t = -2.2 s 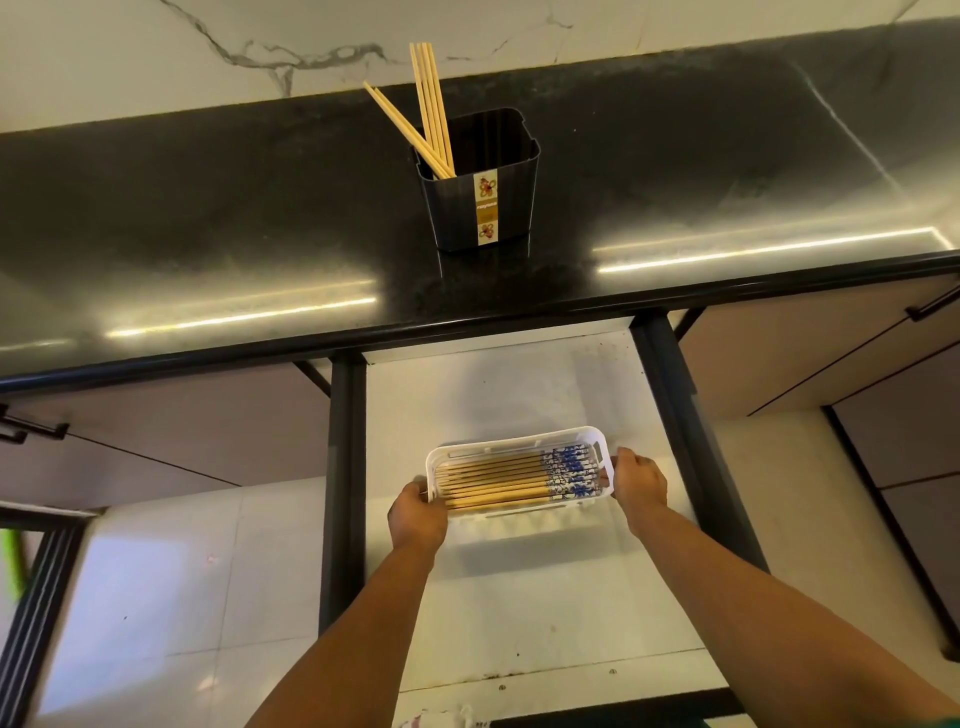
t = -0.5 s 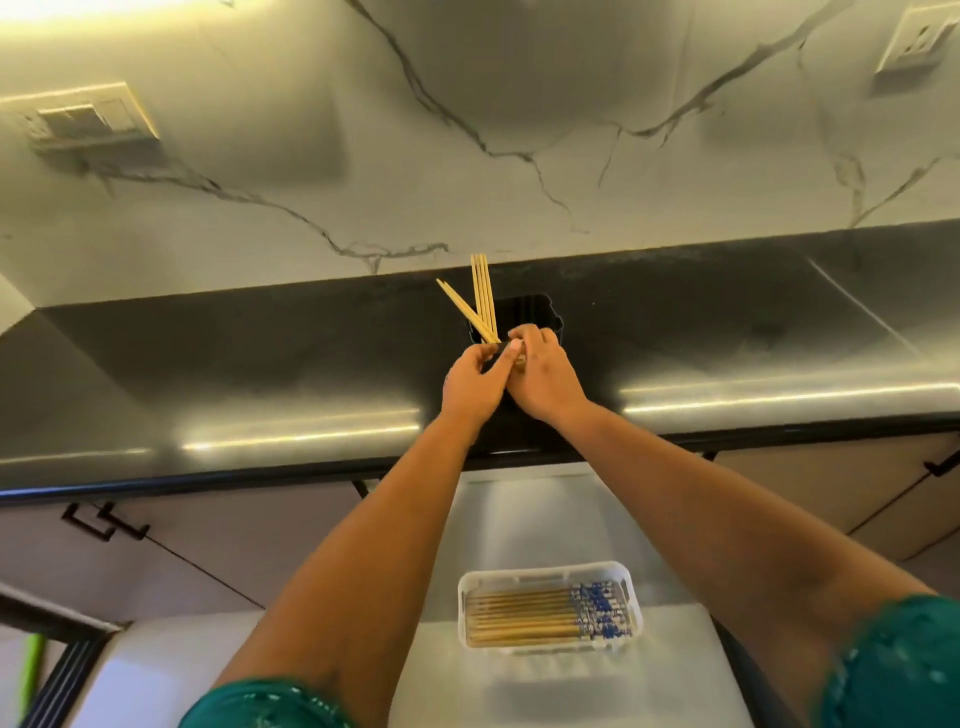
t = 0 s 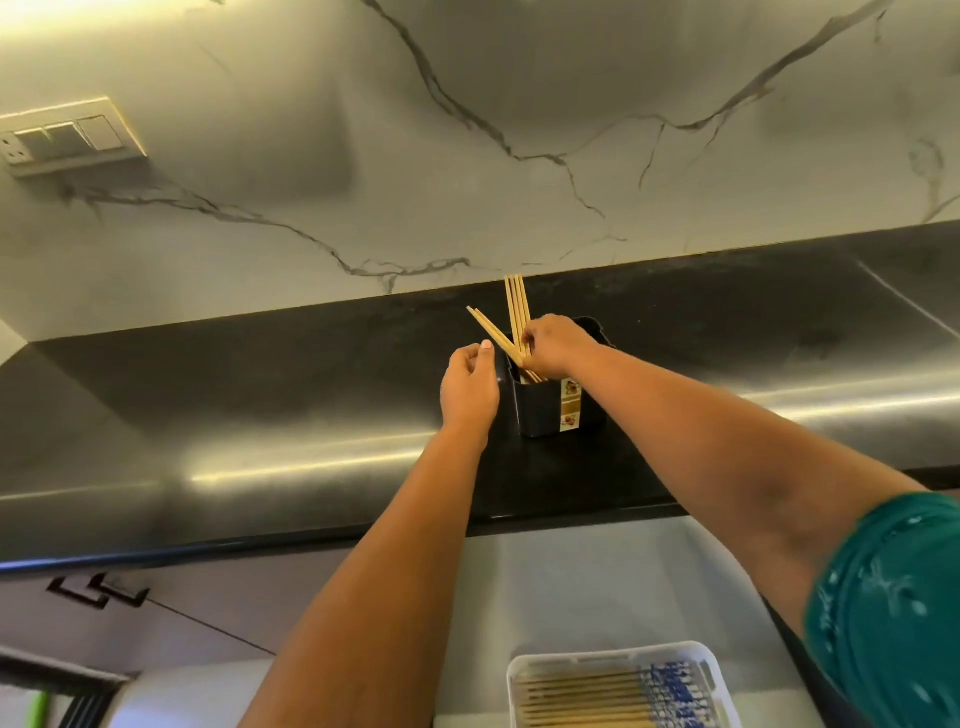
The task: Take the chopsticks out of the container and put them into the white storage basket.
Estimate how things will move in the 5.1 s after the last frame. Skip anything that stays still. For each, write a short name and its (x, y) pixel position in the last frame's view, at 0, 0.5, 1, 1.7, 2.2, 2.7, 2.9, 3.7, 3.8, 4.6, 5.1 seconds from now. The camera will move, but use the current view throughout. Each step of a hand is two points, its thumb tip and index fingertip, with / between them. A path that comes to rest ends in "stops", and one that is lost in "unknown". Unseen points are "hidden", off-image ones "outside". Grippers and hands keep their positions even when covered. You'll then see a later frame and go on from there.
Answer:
bunch of wooden chopsticks with blue-patterned ends: (507, 347) (511, 320) (610, 336) (608, 635) (620, 674) (607, 667) (619, 635) (601, 711) (608, 701) hidden hidden
left hand: (485, 344)/(484, 348) (482, 363)/(471, 356) (588, 390)/(599, 402) (655, 623)/(661, 603) (701, 696)/(720, 680) outside/(657, 721) (556, 713)/(559, 704) (516, 703)/(521, 687) (516, 700)/(518, 687) (541, 587)/(527, 564) (500, 370)/(498, 349)
right hand: (521, 362)/(522, 348) (515, 328)/(516, 329) (596, 314)/(592, 312) (805, 620)/(721, 605) (764, 636)/(716, 622) (613, 692)/(610, 700) (631, 663)/(622, 658) (640, 689)/(623, 672) (643, 691)/(628, 674) (586, 585)/(589, 580) (537, 360)/(541, 342)

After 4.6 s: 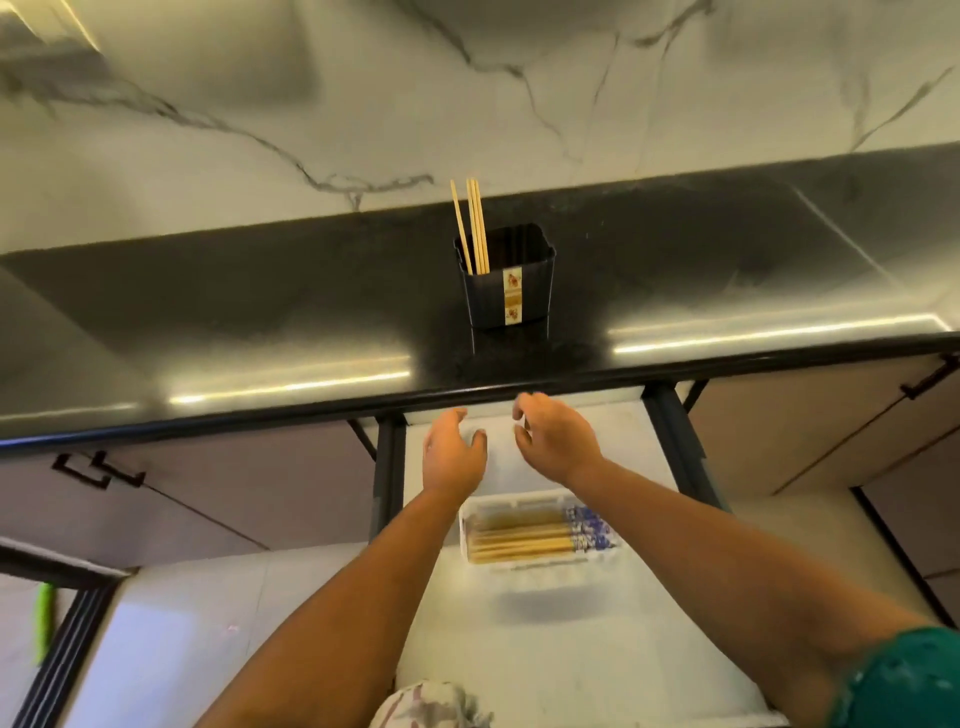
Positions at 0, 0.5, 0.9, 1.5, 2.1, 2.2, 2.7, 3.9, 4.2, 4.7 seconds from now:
bunch of wooden chopsticks with blue-patterned ends: (478, 240) (478, 240) (476, 240) (474, 205) (539, 395) (558, 437) (538, 455) (559, 502) (544, 513) (540, 519)
left hand: (482, 430)/(473, 416) (448, 247)/(447, 231) (446, 242)/(441, 228) (479, 284)/(468, 253) (521, 321)/(537, 317) (533, 380)/(550, 373) (510, 445)/(518, 428) (447, 510)/(458, 507) (470, 522)/(471, 522) (474, 543)/(477, 523)
right hand: (518, 426)/(521, 423) (483, 244)/(488, 229) (469, 255)/(487, 250) (475, 214)/(480, 209) (535, 403)/(528, 415) (552, 444)/(545, 456) (670, 443)/(631, 460) (579, 505)/(566, 486) (568, 510)/(556, 496) (560, 518)/(547, 503)

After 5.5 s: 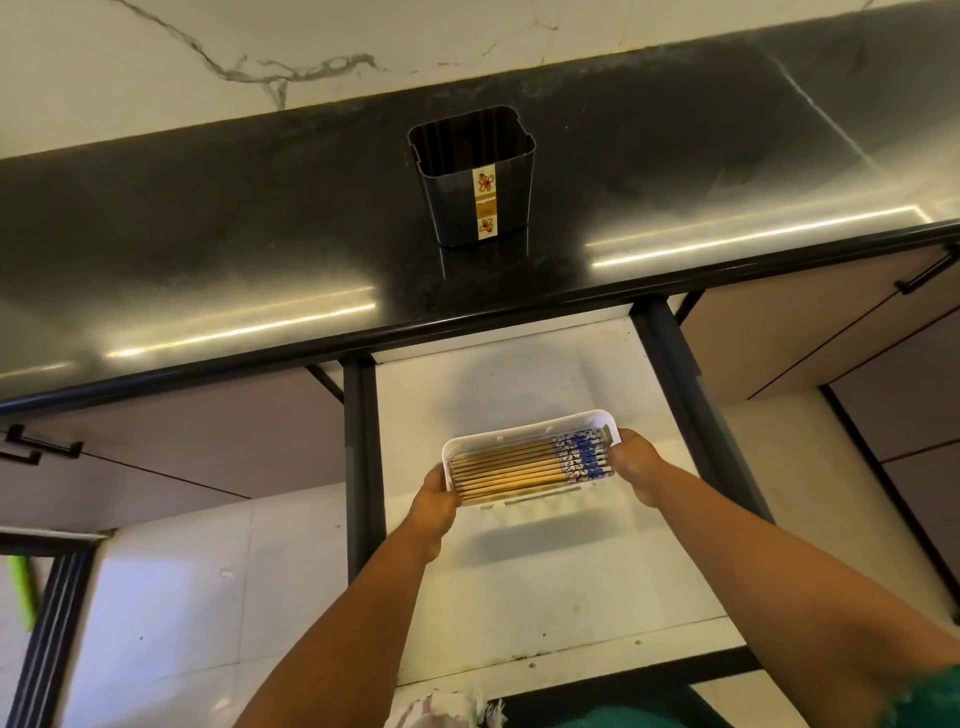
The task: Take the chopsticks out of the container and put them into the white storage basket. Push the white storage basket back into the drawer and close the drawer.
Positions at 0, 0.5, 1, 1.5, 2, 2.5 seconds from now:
white plastic storage basket: (531, 462) (531, 462) (542, 471) (562, 566) (562, 566) hidden
kitchen drawer with white interior and black handle: (537, 495) (537, 495) (537, 495) (567, 541) (554, 522) (520, 352)
left hand: (464, 479)/(465, 469) (460, 482)/(447, 472) (472, 511)/(457, 513) (509, 683)/(500, 661) outside/(460, 684) (453, 485)/(432, 422)
right hand: (601, 439)/(598, 445) (605, 446)/(609, 446) (623, 479)/(627, 465) (676, 614)/(684, 592) (619, 708)/(690, 634) (582, 444)/(605, 383)

